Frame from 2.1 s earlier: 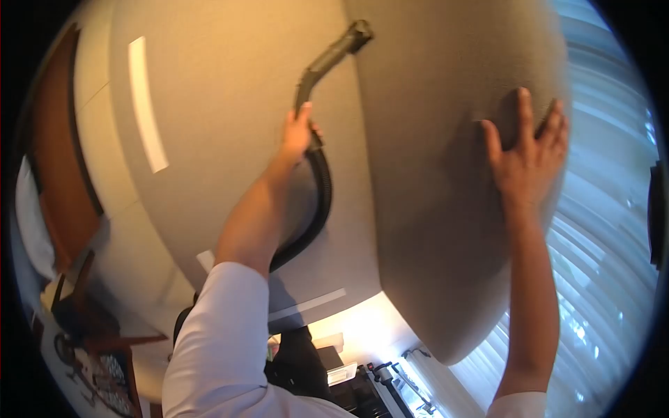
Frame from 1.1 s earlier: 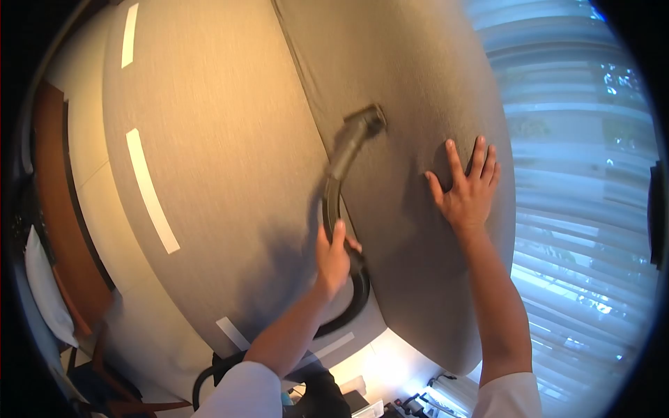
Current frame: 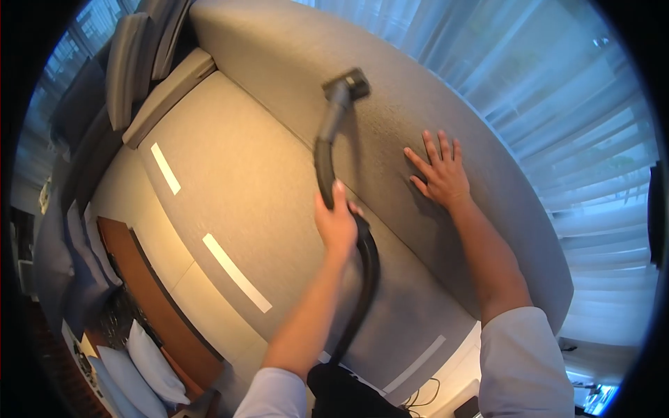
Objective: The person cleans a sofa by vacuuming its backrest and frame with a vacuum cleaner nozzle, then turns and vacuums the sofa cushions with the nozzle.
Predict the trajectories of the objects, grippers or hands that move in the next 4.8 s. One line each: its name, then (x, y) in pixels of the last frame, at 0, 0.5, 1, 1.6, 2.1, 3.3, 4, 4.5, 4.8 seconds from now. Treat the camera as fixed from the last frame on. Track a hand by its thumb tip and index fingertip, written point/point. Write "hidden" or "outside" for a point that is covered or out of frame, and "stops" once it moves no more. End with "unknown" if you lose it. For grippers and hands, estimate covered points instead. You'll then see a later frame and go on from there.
vacuum hose wand with nozzle: (325, 141) (332, 162) (355, 211) (320, 181) (325, 204) (280, 160) (277, 134) (268, 70) (308, 13)
left hand: (339, 182)/(341, 190) (344, 206)/(342, 212) (366, 246)/(369, 252) (331, 207)/(335, 212) (331, 231)/(337, 236) (289, 178)/(295, 183) (287, 158)/(292, 166) (256, 105)/(244, 99) (294, 30)/(276, 25)
right hand: (414, 177)/(407, 148) (416, 178)/(408, 149) (415, 177)/(405, 150) (413, 175)/(403, 149) (410, 177)/(401, 148) (368, 133)/(355, 104) (332, 97)/(327, 65) (332, 90)/(343, 62) (342, 81)/(361, 68)

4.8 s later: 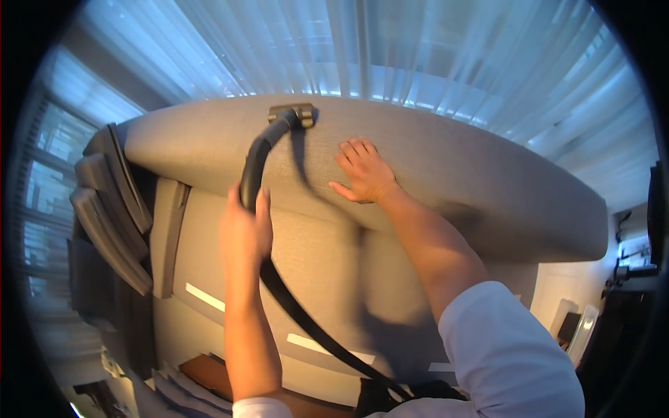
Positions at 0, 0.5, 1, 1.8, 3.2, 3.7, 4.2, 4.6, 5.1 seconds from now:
vacuum hose wand with nozzle: (258, 152) (326, 117) (318, 140) (246, 143) hidden (446, 248) (375, 253) (319, 284) (304, 308)
blue and black vacuum canister: hidden hidden hidden hidden hidden (529, 390) outside outside outside
left hand: (264, 189)/(237, 184) (329, 151)/(299, 143) (313, 182)/(282, 162) (260, 179)/(239, 183) unknown
right hand: (333, 182)/(340, 154) (338, 167)/(345, 126) (334, 164)/(349, 118) (327, 171)/(336, 135) unknown

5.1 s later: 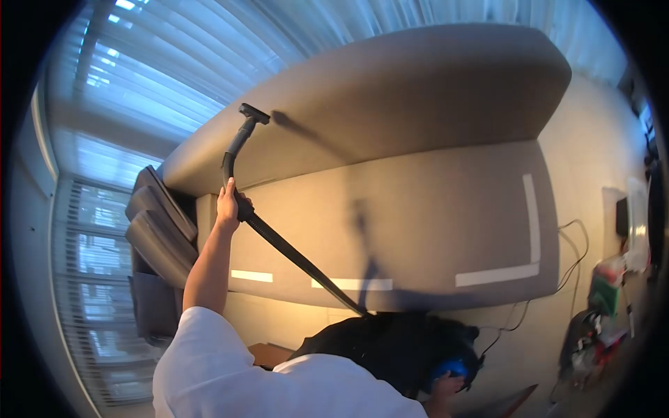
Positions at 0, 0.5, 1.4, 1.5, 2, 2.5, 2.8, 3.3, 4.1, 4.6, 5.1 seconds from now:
vacuum hose wand with nozzle: (231, 155) (266, 133) (235, 98) (233, 112) (265, 79) (231, 111) (219, 132) (227, 136) (226, 135) (298, 166) (323, 155)
blue and black vacuum canister: (447, 353) (392, 324) hidden hidden hidden hidden hidden hidden hidden hidden hidden
left hand: (235, 176)/(236, 185) (277, 164)/(261, 153) (240, 111)/(239, 119) (236, 130)/(237, 137) (268, 95)/(267, 103) (234, 126)/(231, 135) (226, 144)/(225, 151) (234, 139)/(233, 146) (235, 143)/(231, 148) (307, 167)/(311, 166) (329, 155)/(336, 156)
right hand: (448, 373)/(463, 376) (356, 120)/(370, 100) (263, 98)/(270, 74) (263, 96)/(269, 72) (298, 79)/(304, 60) (291, 88)/(300, 72) (252, 119)/(255, 98) (248, 122)/(253, 100) (254, 113)/(253, 102) (251, 119)/(251, 104) (252, 121)/(252, 104)

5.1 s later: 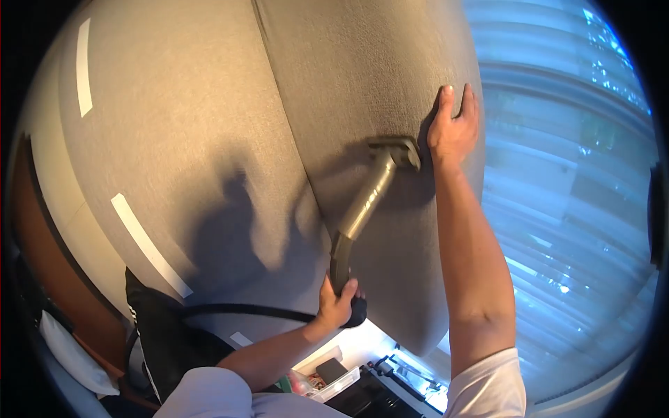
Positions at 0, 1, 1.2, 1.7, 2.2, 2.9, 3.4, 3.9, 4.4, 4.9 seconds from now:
vacuum hose wand with nozzle: (345, 235) (271, 70) (304, 195) (268, 134) (237, 102) (250, 102) (270, 18) outside (481, 25) outside
left hand: (356, 278)/(348, 266) (293, 107)/(293, 118) (319, 231)/(316, 228) (285, 172)/(282, 170) (251, 135)/(252, 141) (265, 139)/(268, 144) (292, 77)/(286, 83) (374, 2)/outside (459, 38)/outside outside
right hand: (441, 86)/(470, 86) (406, 89)/(447, 65) (403, 88)/(409, 59) (388, 92)/(397, 62) (383, 90)/(393, 61) (385, 89)/(396, 59) (397, 91)/(410, 60) (395, 75)/(434, 69) (397, 77)/(431, 72) (394, 78)/(428, 72)

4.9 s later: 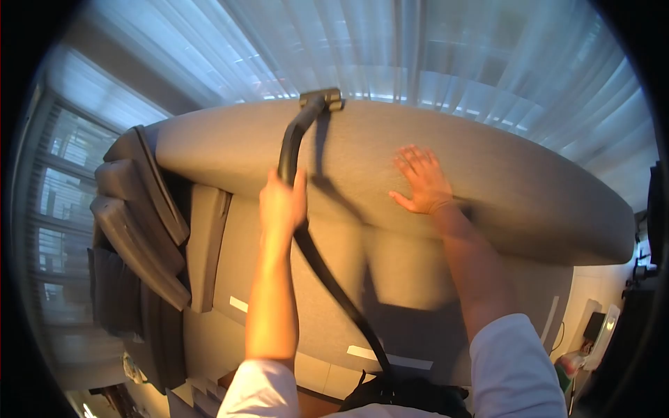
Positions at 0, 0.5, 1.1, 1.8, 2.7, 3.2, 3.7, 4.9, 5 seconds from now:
vacuum hose wand with nozzle: (294, 134) (267, 170) (304, 239) (302, 234) (369, 254) (368, 254) (356, 256) (317, 244) (285, 235)
left hand: (304, 170)/(275, 173) (282, 211)/(260, 215) (334, 269)/(333, 271) (325, 242)/(333, 241) (384, 273)/(389, 269) (386, 268)/(391, 267) (373, 264)/(377, 263) (333, 261)/(338, 256) (298, 247)/(305, 242)
right hand: (392, 192)/(397, 158) (392, 194)/(398, 160) (388, 195)/(388, 160) (321, 191)/(304, 173) (321, 201)/(302, 186) (324, 203)/(303, 193) (324, 204)/(304, 195) (324, 200)/(306, 190) (325, 200)/(306, 189)

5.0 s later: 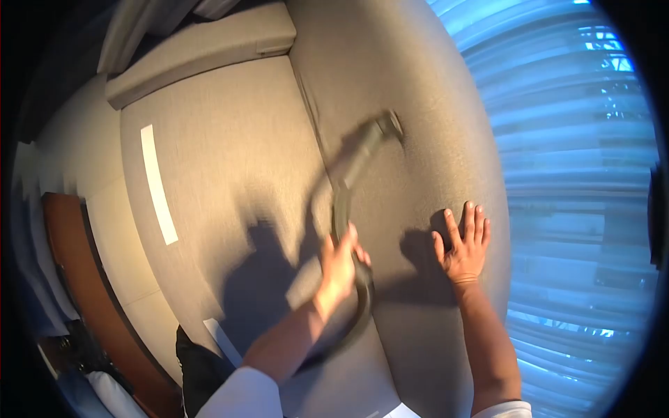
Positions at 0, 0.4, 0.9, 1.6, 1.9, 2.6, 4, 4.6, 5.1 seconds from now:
vacuum hose wand with nozzle: (344, 188) (377, 209) (426, 184) (517, 136) (473, 120) (435, 71) (317, 42) (303, 80) (290, 86)
left hand: (351, 225)/(348, 219) (384, 266)/(377, 257) (398, 250)/(382, 220) (502, 159)/(477, 116) (447, 148)/(423, 117) (413, 114)/(378, 88) (334, 76)/(332, 87) (321, 101)/(319, 114) (305, 108)/(284, 124)
right hand: (438, 233)/(448, 208) (441, 233)/(452, 208) (445, 228)/(468, 198) (464, 167)/(483, 170) (467, 168)/(486, 171) (470, 167)/(488, 169) (403, 85)/(438, 66) stops

